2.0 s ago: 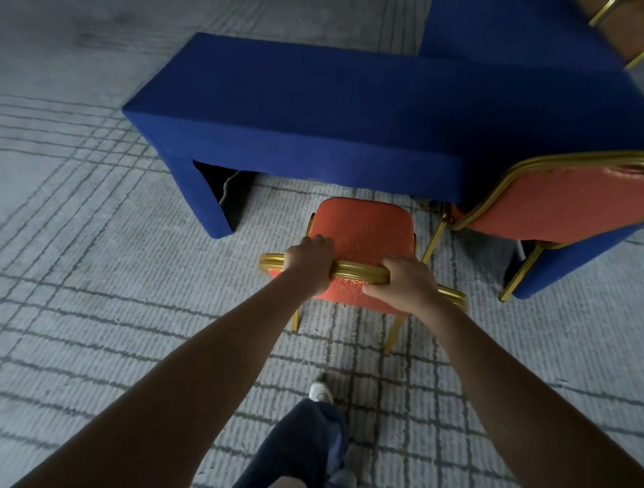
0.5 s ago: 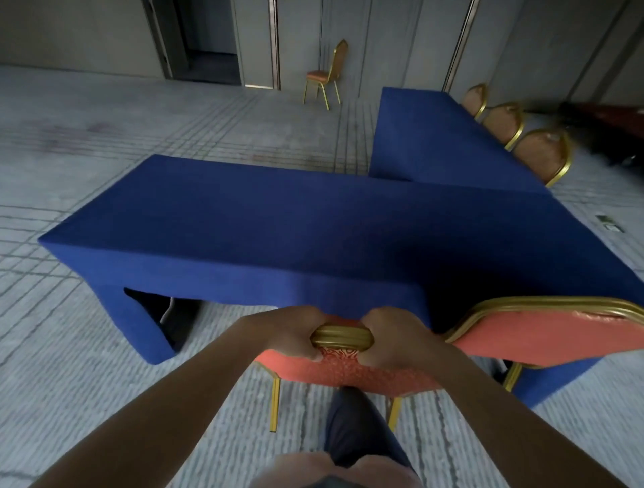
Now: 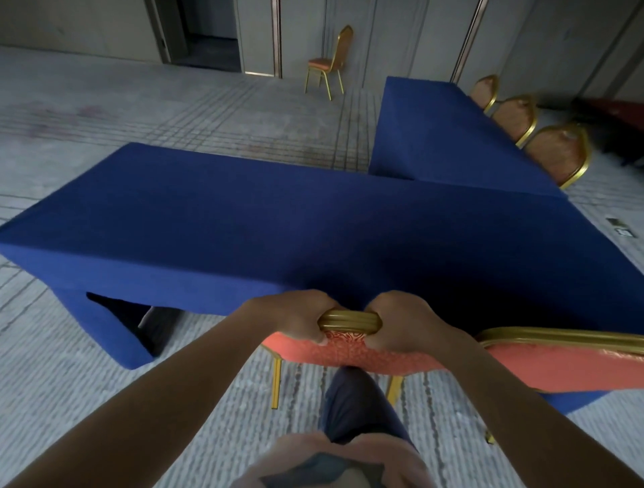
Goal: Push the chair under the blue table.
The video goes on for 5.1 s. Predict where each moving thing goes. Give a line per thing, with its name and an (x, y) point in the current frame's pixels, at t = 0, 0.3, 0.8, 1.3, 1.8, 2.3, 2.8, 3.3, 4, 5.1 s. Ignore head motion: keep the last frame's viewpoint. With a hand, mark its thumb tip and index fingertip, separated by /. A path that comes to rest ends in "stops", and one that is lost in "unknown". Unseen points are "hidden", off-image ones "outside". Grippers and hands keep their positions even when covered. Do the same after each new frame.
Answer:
red banquet chair with gold frame: (347, 347) (348, 342) (350, 345) (354, 343) (352, 326) (352, 326) (352, 326) (352, 326) (352, 326) hidden
left hand: (327, 341)/(343, 323) (332, 330)/(348, 313) (337, 325)/(361, 305) (336, 316)/(348, 299) (326, 348)/(335, 300) (339, 392)/(336, 336) (378, 396)/(360, 331) outside outside outside
right hand: (365, 337)/(375, 333) (372, 328)/(380, 326) (373, 324)/(384, 321) (378, 323)/(378, 309) (376, 358)/(392, 303) (393, 406)/(405, 348) (442, 418)/(445, 342) (168, 439)/(182, 333) outside outside

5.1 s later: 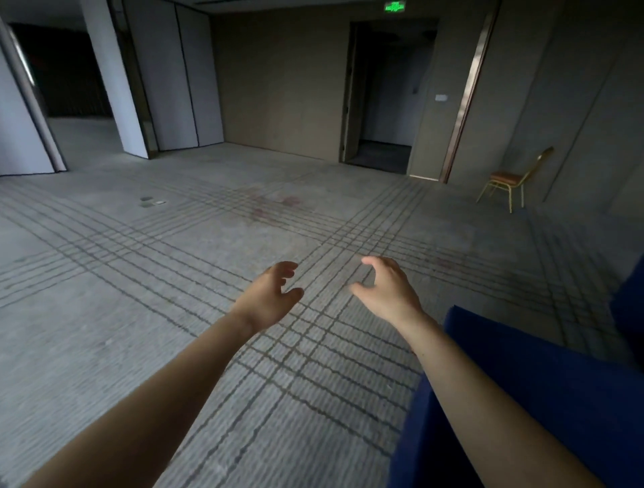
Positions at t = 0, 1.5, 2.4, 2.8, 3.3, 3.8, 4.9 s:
left hand: (302, 287)/(297, 263) (387, 171)/(389, 167) (426, 150)/(426, 148) (447, 149)/(447, 148) (479, 148)/(479, 146) (507, 144)/(507, 142) (545, 140)/(544, 141)
right hand: (351, 282)/(361, 258) (402, 171)/(411, 169) (438, 151)/(444, 150) (459, 150)/(465, 148) (490, 148)/(496, 147) (519, 144)/(524, 142) (554, 141)/(558, 140)

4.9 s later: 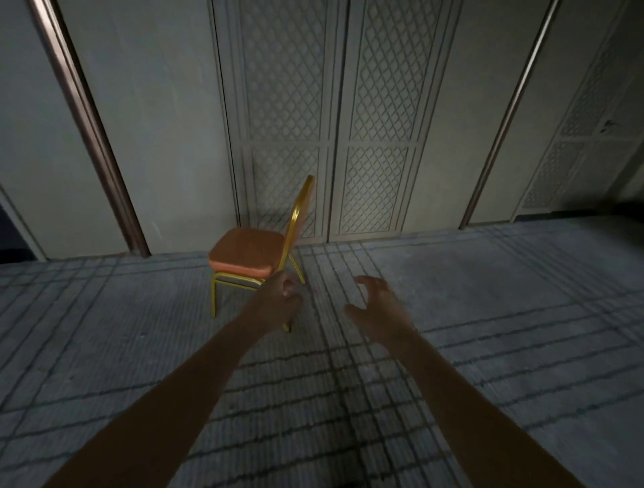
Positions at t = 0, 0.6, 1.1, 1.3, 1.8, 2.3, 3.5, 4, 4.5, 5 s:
red banquet chair with gold frame: (264, 252) (264, 252) (264, 252) (264, 252) (263, 249) (260, 248) (208, 231) (194, 229) (178, 235) (111, 260)
left hand: (301, 298)/(298, 286) (334, 211)/(329, 202) (326, 178)/(320, 172) (322, 167)/(315, 168) (310, 180)/(305, 178) (300, 170)/(294, 170) (202, 141)/(195, 145) (175, 133)/(168, 140) (146, 135)/(139, 144) (88, 141)/(86, 153)
right hand: (346, 303)/(356, 274) (364, 203)/(366, 190) (346, 169)/(348, 161) (334, 164)/(334, 158) (314, 180)/(306, 177) (299, 171)/(297, 173) (212, 135)/(217, 137) (180, 134)/(189, 135) (151, 134)/(159, 135) (89, 141)/(93, 138)

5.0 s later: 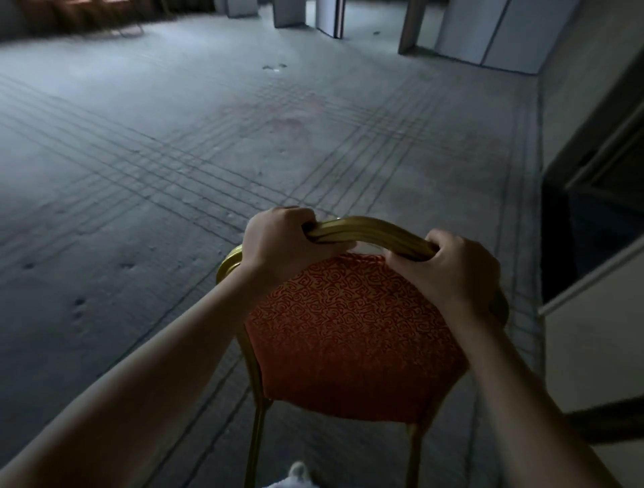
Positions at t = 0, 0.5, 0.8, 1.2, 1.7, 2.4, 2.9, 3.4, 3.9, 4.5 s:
red banquet chair with gold frame: (352, 337) (266, 237) (223, 211) (186, 183) (141, 157) (84, 110) (49, 93) (12, 65) outside outside
left hand: (350, 242)/(301, 238) (223, 121)/(190, 132) (175, 91)/(144, 103) (127, 65)/(103, 74) (66, 41)/(47, 57) (10, 8)/outside outside outside outside outside
right hand: (385, 251)/(432, 267) (251, 124)/(283, 132) (202, 94)/(228, 98) (150, 65)/(174, 73) (88, 44)/(113, 52) (29, 11)/(49, 15) outside/(13, 5) outside outside outside

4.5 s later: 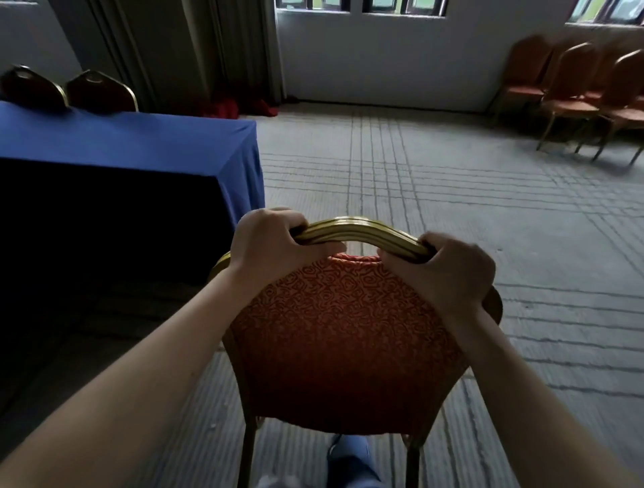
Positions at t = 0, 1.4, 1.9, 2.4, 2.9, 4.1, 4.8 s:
red banquet chair with gold frame: (347, 342) (343, 89) (331, 66) (300, 53) (271, 44) (200, 47) (174, 57)
left hand: (341, 243)/(300, 244) (338, 57)/(326, 64) (322, 40)/(311, 48) (289, 32)/(279, 40) (256, 25)/(249, 34) (187, 35)/(192, 43) (166, 48)/(176, 54)
right hand: (378, 247)/(417, 262) (349, 61)/(363, 68) (329, 43)/(339, 48) (295, 35)/(304, 37) (260, 27)/(264, 29) (179, 36)/(174, 39) (156, 54)/(150, 55)

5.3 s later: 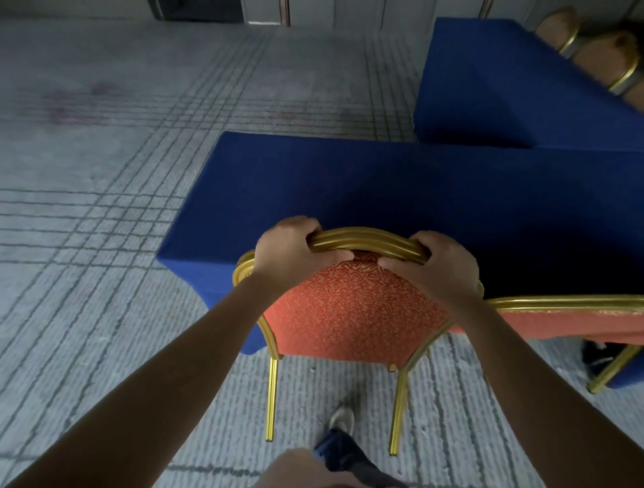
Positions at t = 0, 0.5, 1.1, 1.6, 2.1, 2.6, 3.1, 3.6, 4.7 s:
red banquet chair with gold frame: (350, 312) (349, 458) outside outside (343, 444) (359, 342) (358, 297) (356, 300) (340, 281)
left hand: (351, 251)/(319, 248) (350, 442)/(308, 416) outside outside (333, 404)/(319, 374) (343, 293)/(328, 272) (349, 248)/(332, 232) (342, 263)/(316, 245) (325, 274)/(322, 256)
right hand: (381, 258)/(407, 259) (387, 445)/(406, 416) outside outside (362, 393)/(376, 392) (368, 283)/(374, 282) (368, 239)/(374, 241) (367, 250)/(373, 253) (352, 261)/(363, 263)

